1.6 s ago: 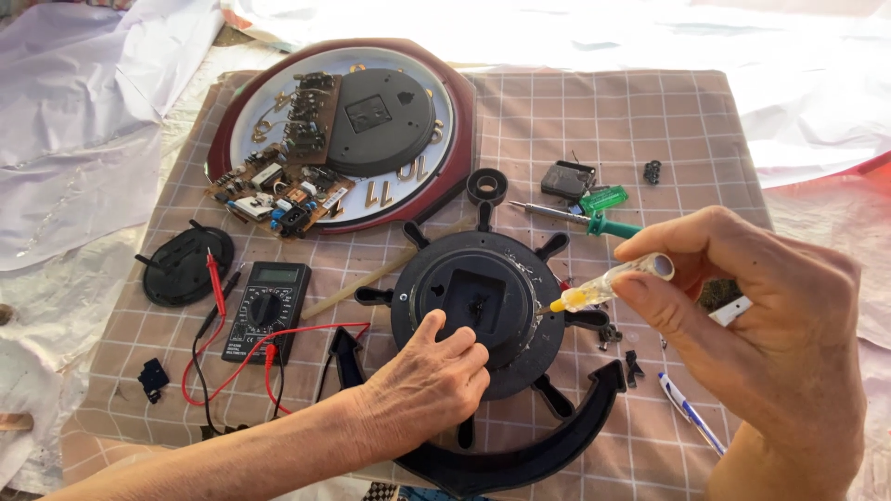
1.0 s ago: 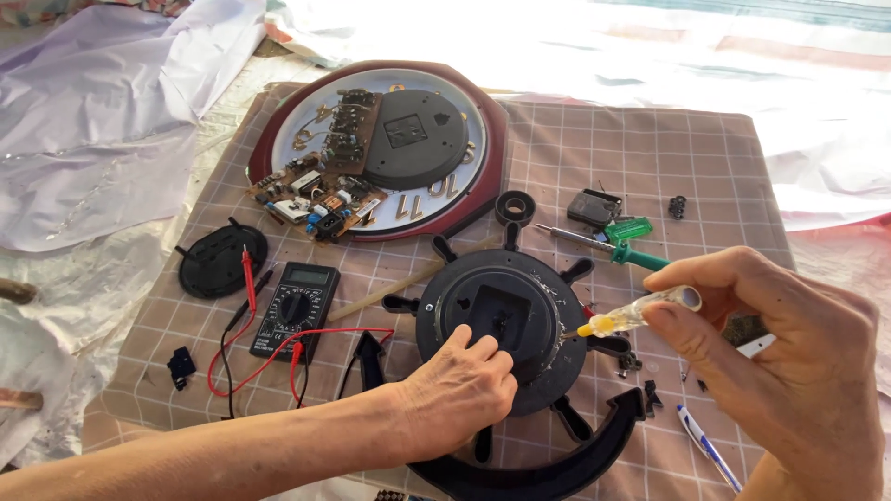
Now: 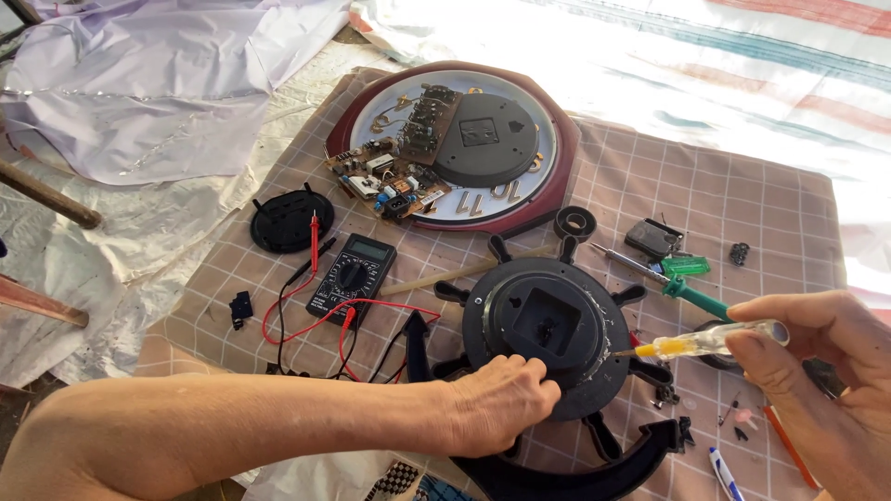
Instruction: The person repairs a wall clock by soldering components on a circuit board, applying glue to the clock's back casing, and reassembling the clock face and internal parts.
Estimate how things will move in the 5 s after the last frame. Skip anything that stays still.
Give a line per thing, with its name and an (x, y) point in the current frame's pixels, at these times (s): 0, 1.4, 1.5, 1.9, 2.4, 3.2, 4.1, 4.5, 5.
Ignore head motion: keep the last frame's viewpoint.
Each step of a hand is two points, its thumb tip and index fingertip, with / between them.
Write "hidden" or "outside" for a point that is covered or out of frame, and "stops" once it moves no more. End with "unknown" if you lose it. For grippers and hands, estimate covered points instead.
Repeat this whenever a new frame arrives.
clear and yellow tester screwdriver: (700, 342) (822, 312) (819, 312) (850, 319) (739, 313) (506, 280) (479, 287) (477, 276) (474, 264)
left hand: (508, 414)/(527, 406) (640, 337)/(645, 325) (660, 330)/(682, 323) (685, 341)/(698, 344) (470, 264)/(475, 258) (449, 310)/(452, 289) (434, 313)/(448, 288) (470, 291)/(476, 275) (480, 275)/(470, 275)
right hand: (731, 349)/(743, 321) (843, 314)/(874, 289) (831, 317)/(870, 292) (874, 326)/outside (745, 314)/(767, 284) (539, 271)/(535, 257) (498, 293)/(488, 271) (456, 255)/(457, 241) (454, 258)/(463, 253)

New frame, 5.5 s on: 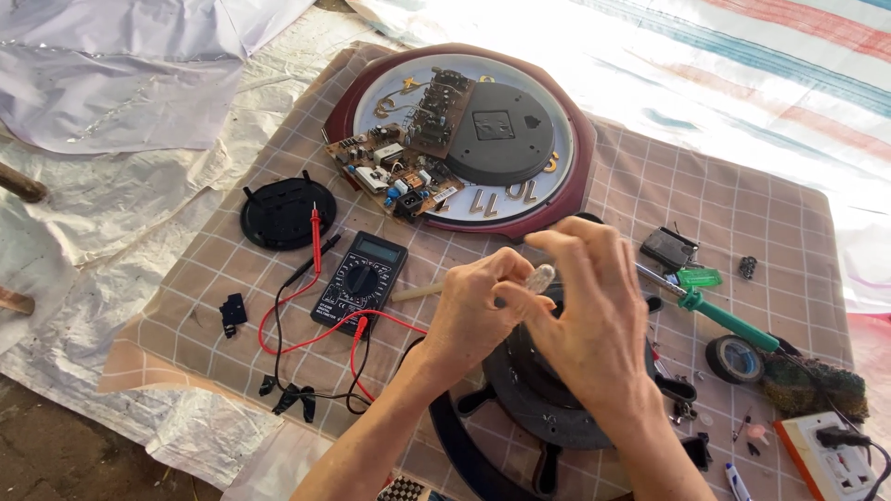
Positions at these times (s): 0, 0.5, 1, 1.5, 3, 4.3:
clear and yellow tester screwdriver: (536, 284) (534, 292) (539, 295) (546, 299) stops
left hand: (526, 305)/(527, 286) (537, 323)/(544, 291) (539, 321)/(542, 298) (543, 321)/(540, 298) (536, 320)/(547, 290) (546, 324)/(538, 300)
right hand: (493, 286)/(533, 236) (531, 303)/(515, 271) (524, 315)/(532, 263) (517, 312)/(553, 281) (521, 319)/(538, 264) (529, 295)/(554, 295)

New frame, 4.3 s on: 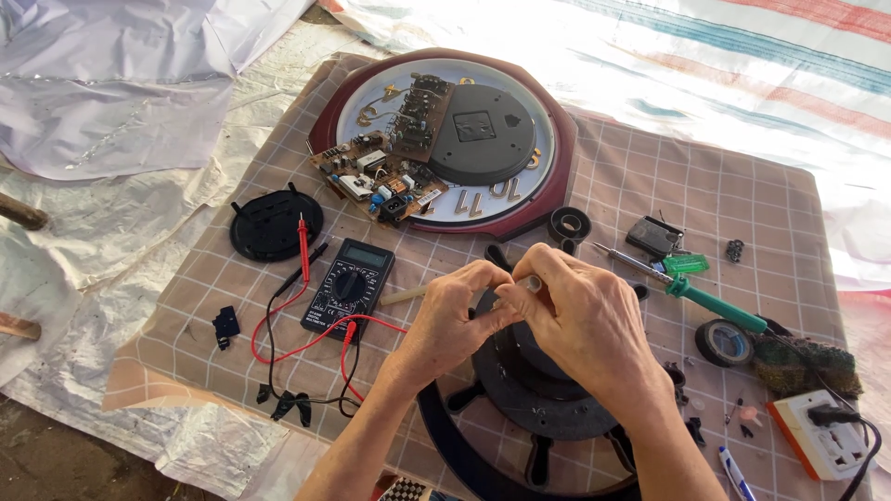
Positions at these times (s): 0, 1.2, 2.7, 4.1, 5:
clear and yellow tester screwdriver: (526, 287) (703, 252) outside (883, 265) outside
round black cover with square opening: (547, 349) (547, 349) (547, 349) (564, 347) (541, 248)
left hand: (525, 317)/(516, 294) (484, 310)/(489, 307) (664, 314)/(662, 315) (529, 396)/(594, 347) (536, 336)/(546, 254)
right hand: (506, 289)/(530, 288) (734, 250)/(757, 238) outside outside outside

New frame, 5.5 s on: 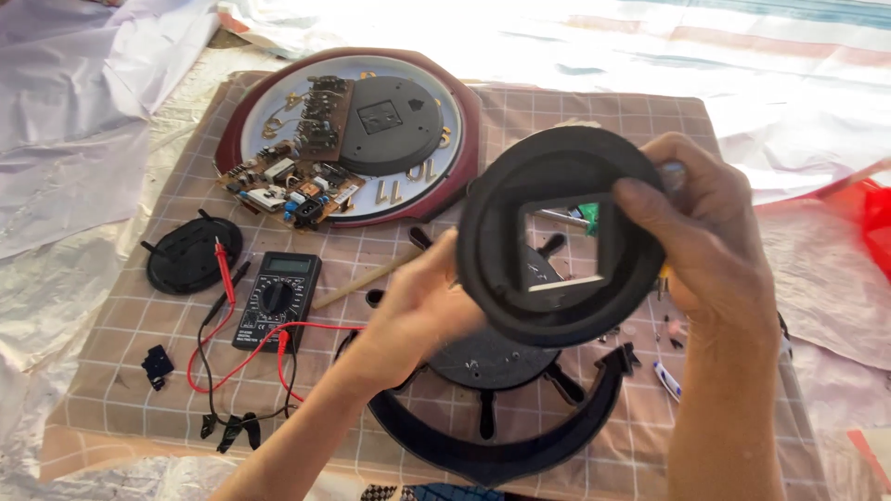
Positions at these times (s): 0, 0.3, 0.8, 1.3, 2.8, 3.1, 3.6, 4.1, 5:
clear and yellow tester screwdriver: (670, 223) (834, 324) (827, 471) hidden (656, 353) (581, 304) (596, 308) (688, 327) (656, 336)
round black cover with square opening: (562, 238) (741, 341) (736, 465) (732, 474) (630, 205) stops
clock dial disc with black back: (490, 327) (490, 327) (490, 327) (490, 327) (490, 327) (479, 292) (480, 289) (524, 261) (514, 302)
left hand: (492, 311)/(507, 243) (477, 389)/(495, 308) (471, 390)/(486, 301) (467, 374)/(492, 323) (417, 278)/(403, 267) (415, 278)/(405, 268) (414, 275)/(418, 257) (408, 229)/(414, 209) (418, 285)/(424, 293)
right hand: (628, 197)/(628, 187) (803, 317)/(795, 299) (801, 458)/(787, 448) (792, 480)/(792, 471) (639, 267)/(647, 257) (557, 302)/(572, 250) (564, 299)/(584, 251) (642, 303)/(659, 255) (623, 286)/(622, 279)

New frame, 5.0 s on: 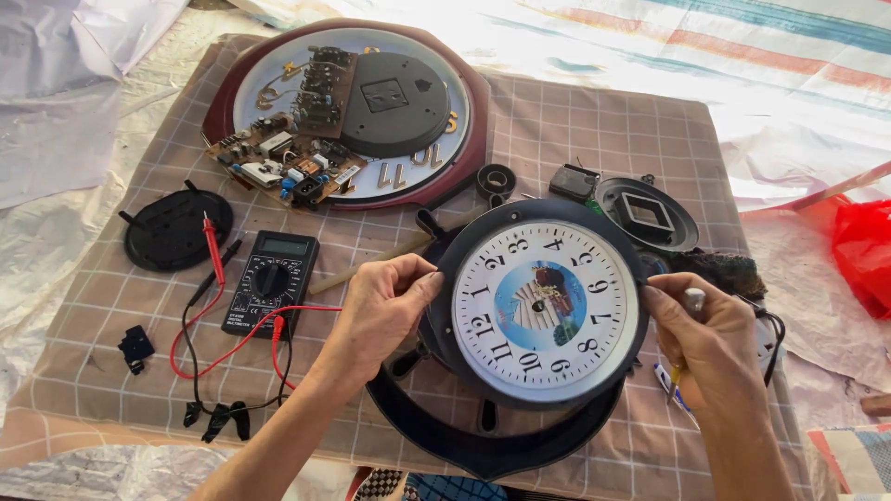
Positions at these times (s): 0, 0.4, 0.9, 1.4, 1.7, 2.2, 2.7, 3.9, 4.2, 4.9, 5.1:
clear and yellow tester screwdriver: (684, 348) (641, 330) (670, 321) (732, 393) (732, 414) (707, 436) (647, 374) (610, 231) (633, 246) (701, 288) (690, 316)
clock dial disc with black back: (539, 305) (511, 306) (456, 195) (502, 258) (505, 278) (499, 287) (498, 290) (467, 152) (440, 122) (445, 117) (445, 117)
black ship-wheel and anchor clock frame: (491, 337) (491, 337) (491, 337) (491, 337) (491, 337) (491, 337) (494, 326) (463, 188) (436, 154) stops
left hand: (442, 280)/(448, 290) (430, 261)/(437, 281) (383, 201)/(377, 213) (480, 298)/(482, 317) (479, 343)/(488, 346) (458, 363)/(469, 351) (380, 371)/(351, 314) (337, 191)/(319, 136) (327, 145)/(320, 98) (346, 122)/(345, 77) (523, 168)/(533, 157)
right hand: (651, 295)/(650, 288) (603, 290)/(599, 288) (647, 270)/(636, 260) (715, 346)/(699, 335) (711, 368)/(696, 357) (675, 389)/(665, 364) (620, 374)/(620, 344) (579, 232)/(581, 215) (532, 188)/(535, 181) (670, 277)/(667, 266) (567, 384)/(570, 375)

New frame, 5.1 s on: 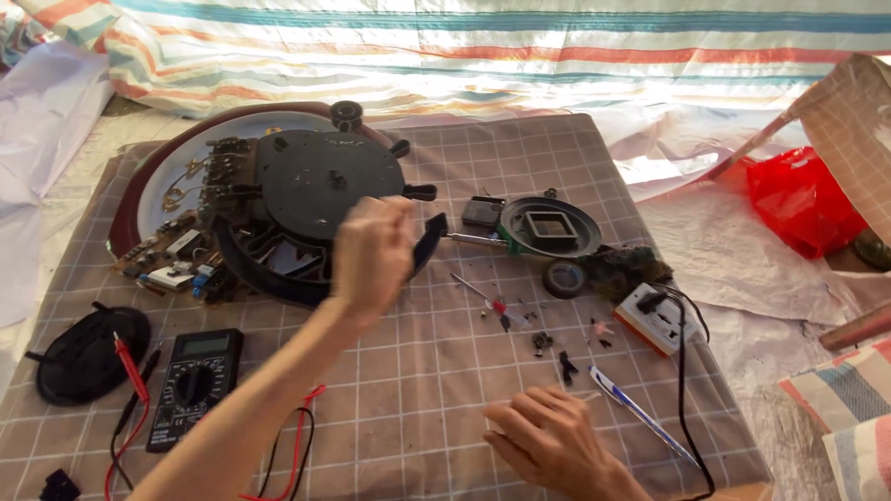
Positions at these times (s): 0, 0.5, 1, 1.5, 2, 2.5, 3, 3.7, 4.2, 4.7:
clear and yellow tester screwdriver: (580, 338) (581, 398) (556, 378) (529, 388) (529, 388) (529, 388) (529, 388) (529, 388) hidden hidden
round black cover with square opening: (548, 227) (559, 220) (446, 257) (370, 369) (334, 369) stops
small black square clock movement: (483, 212) (483, 212) (483, 212) (483, 212) (482, 205) (497, 458) (478, 448) (454, 394) (508, 363) (494, 363)
left hand: (403, 221)/(410, 208) (520, 240)/(516, 215) (392, 289)/(378, 241) (320, 403)/(295, 358) (275, 400)/(236, 370) (451, 445)/(490, 398) (455, 441)/(472, 407) (433, 365)/(470, 354) (419, 355)/(463, 349) (422, 351)/(459, 336)
right hand: (486, 429)/(487, 419) (489, 419)/(501, 414) (490, 416)/(490, 409) (500, 234)/(502, 218) (479, 225)/(487, 181) outside/(494, 406) (468, 491)/(481, 413) (446, 439)/(465, 364) (544, 363)/(510, 350) (506, 391)/(494, 340)

